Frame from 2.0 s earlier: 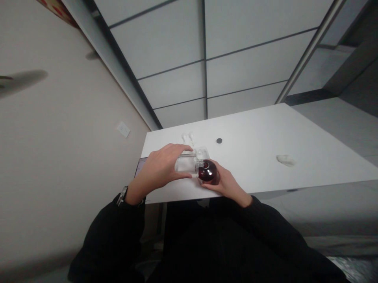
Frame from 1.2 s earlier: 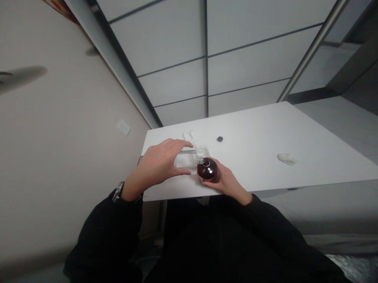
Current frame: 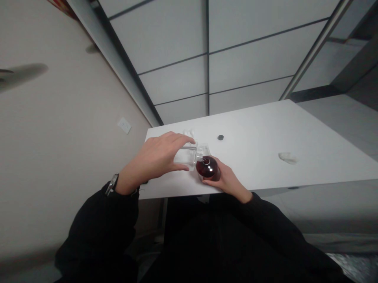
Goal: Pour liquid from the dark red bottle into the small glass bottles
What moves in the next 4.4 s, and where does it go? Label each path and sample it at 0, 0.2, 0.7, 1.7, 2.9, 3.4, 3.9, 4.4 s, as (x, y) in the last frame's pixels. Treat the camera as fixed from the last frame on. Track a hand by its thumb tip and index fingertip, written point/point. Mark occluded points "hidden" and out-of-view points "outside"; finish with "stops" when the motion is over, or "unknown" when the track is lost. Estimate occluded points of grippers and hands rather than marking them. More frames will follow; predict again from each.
small square clear glass bottle: (185, 156) (186, 155) (187, 155) (191, 156) (198, 156) (201, 156) (204, 157) (207, 159)
left hand: (190, 166)/(192, 144) (190, 165)/(193, 145) (190, 164)/(195, 145) (194, 164)/(199, 148) (194, 164)/(205, 148) (196, 164)/(206, 150) (201, 164)/(207, 154) (207, 163)/(212, 154)

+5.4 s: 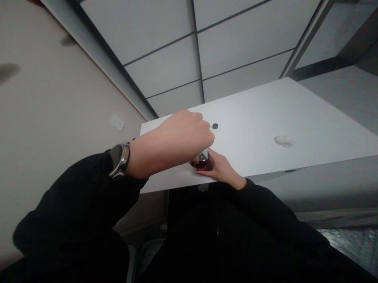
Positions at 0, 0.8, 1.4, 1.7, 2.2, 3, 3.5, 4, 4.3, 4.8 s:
dark red bottle: (204, 163) (204, 163) (203, 164) (203, 162) (208, 159) (228, 154) (215, 155) (205, 159) stops
small square clear glass bottle: (201, 153) (205, 154) (203, 155) (187, 150) (171, 158) (175, 162) stops
small square clear glass bottle: (190, 145) (190, 145) (190, 145) (190, 145) (190, 145) (189, 143) (170, 154) (167, 155) (169, 154) (171, 155)
left hand: (196, 150)/(197, 149) (201, 153)/(199, 150) (199, 151)/(199, 151) (190, 158)/(197, 142) (171, 164)/(168, 149) (196, 149)/(192, 132) (182, 161)/(174, 136) (181, 161)/(176, 136) (183, 162)/(181, 136) (185, 161)/(184, 134)
right hand: (196, 171)/(197, 150) (196, 171)/(196, 150) (196, 171)/(197, 153) (195, 172)/(197, 149) (202, 171)/(205, 148) (219, 163)/(226, 142) (209, 167)/(215, 142) (199, 171)/(206, 148) (197, 170)/(203, 148) (197, 170)/(203, 148)

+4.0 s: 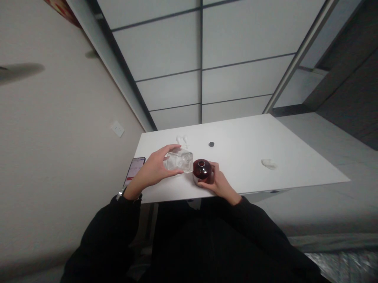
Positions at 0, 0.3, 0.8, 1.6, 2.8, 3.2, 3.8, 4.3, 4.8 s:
small square clear glass bottle: (178, 161) (179, 161) (181, 162) (182, 160) (182, 158) (182, 157) (184, 156) (186, 155) (188, 155)
left hand: (184, 171)/(182, 148) (185, 172)/(185, 148) (188, 171)/(189, 147) (188, 169)/(187, 147) (186, 168)/(188, 144) (185, 166)/(188, 144) (186, 164)/(190, 143) (187, 164)/(193, 145) (188, 163)/(194, 145)

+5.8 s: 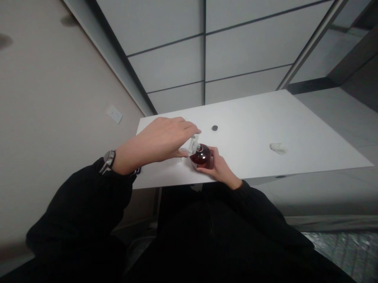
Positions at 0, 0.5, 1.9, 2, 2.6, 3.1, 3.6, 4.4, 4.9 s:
small square clear glass bottle: (190, 144) (192, 145) (202, 148) (203, 148) (207, 149) (205, 149) (204, 147) (202, 150) (191, 142)

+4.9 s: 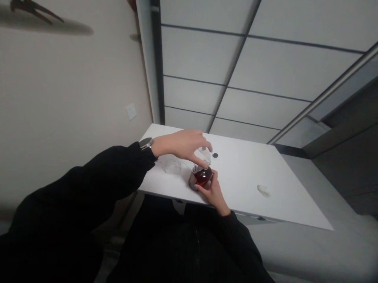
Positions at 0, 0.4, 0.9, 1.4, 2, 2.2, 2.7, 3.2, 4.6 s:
dark red bottle: (201, 178) (202, 177) (219, 178) (222, 178) (221, 181) (221, 180) stops
small square clear glass bottle: (171, 164) (171, 164) (171, 164) (173, 165) (199, 181) stops
small square clear glass bottle: (203, 156) (191, 150) (193, 162) stops
left hand: (206, 167)/(211, 152) (195, 153)/(199, 134) (193, 166)/(198, 154) (173, 173)/(169, 155) (199, 194)/(196, 174) stops
right hand: (194, 185)/(205, 169) (195, 185)/(207, 169) (211, 184)/(224, 171) (211, 184)/(226, 171) (218, 189)/(226, 172) (220, 185)/(225, 169) (223, 184)/(222, 168) (225, 183)/(221, 168) (226, 181)/(221, 166)

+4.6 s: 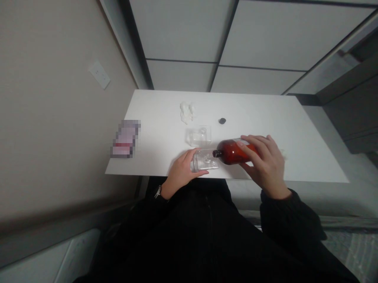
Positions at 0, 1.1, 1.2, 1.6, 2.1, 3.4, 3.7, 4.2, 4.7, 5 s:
small square clear glass bottle: (205, 160) (205, 160) (205, 160) (205, 160) (204, 159) (204, 159) (205, 159) (204, 159) (204, 159) (194, 159)
left hand: (208, 173)/(201, 150) (207, 172)/(200, 150) (207, 172)/(200, 150) (208, 172)/(201, 150) (207, 172)/(201, 150) (207, 172)/(200, 151) (207, 172)/(200, 150) (208, 172)/(201, 150) (207, 172)/(201, 150) (196, 169)/(190, 149)
right hand: (239, 154)/(237, 140) (241, 153)/(237, 140) (241, 153)/(237, 140) (243, 152)/(239, 139) (243, 152)/(239, 139) (245, 152)/(238, 140) (246, 151)/(238, 139) (245, 152)/(238, 140) (237, 155)/(234, 140) (230, 161)/(243, 139)

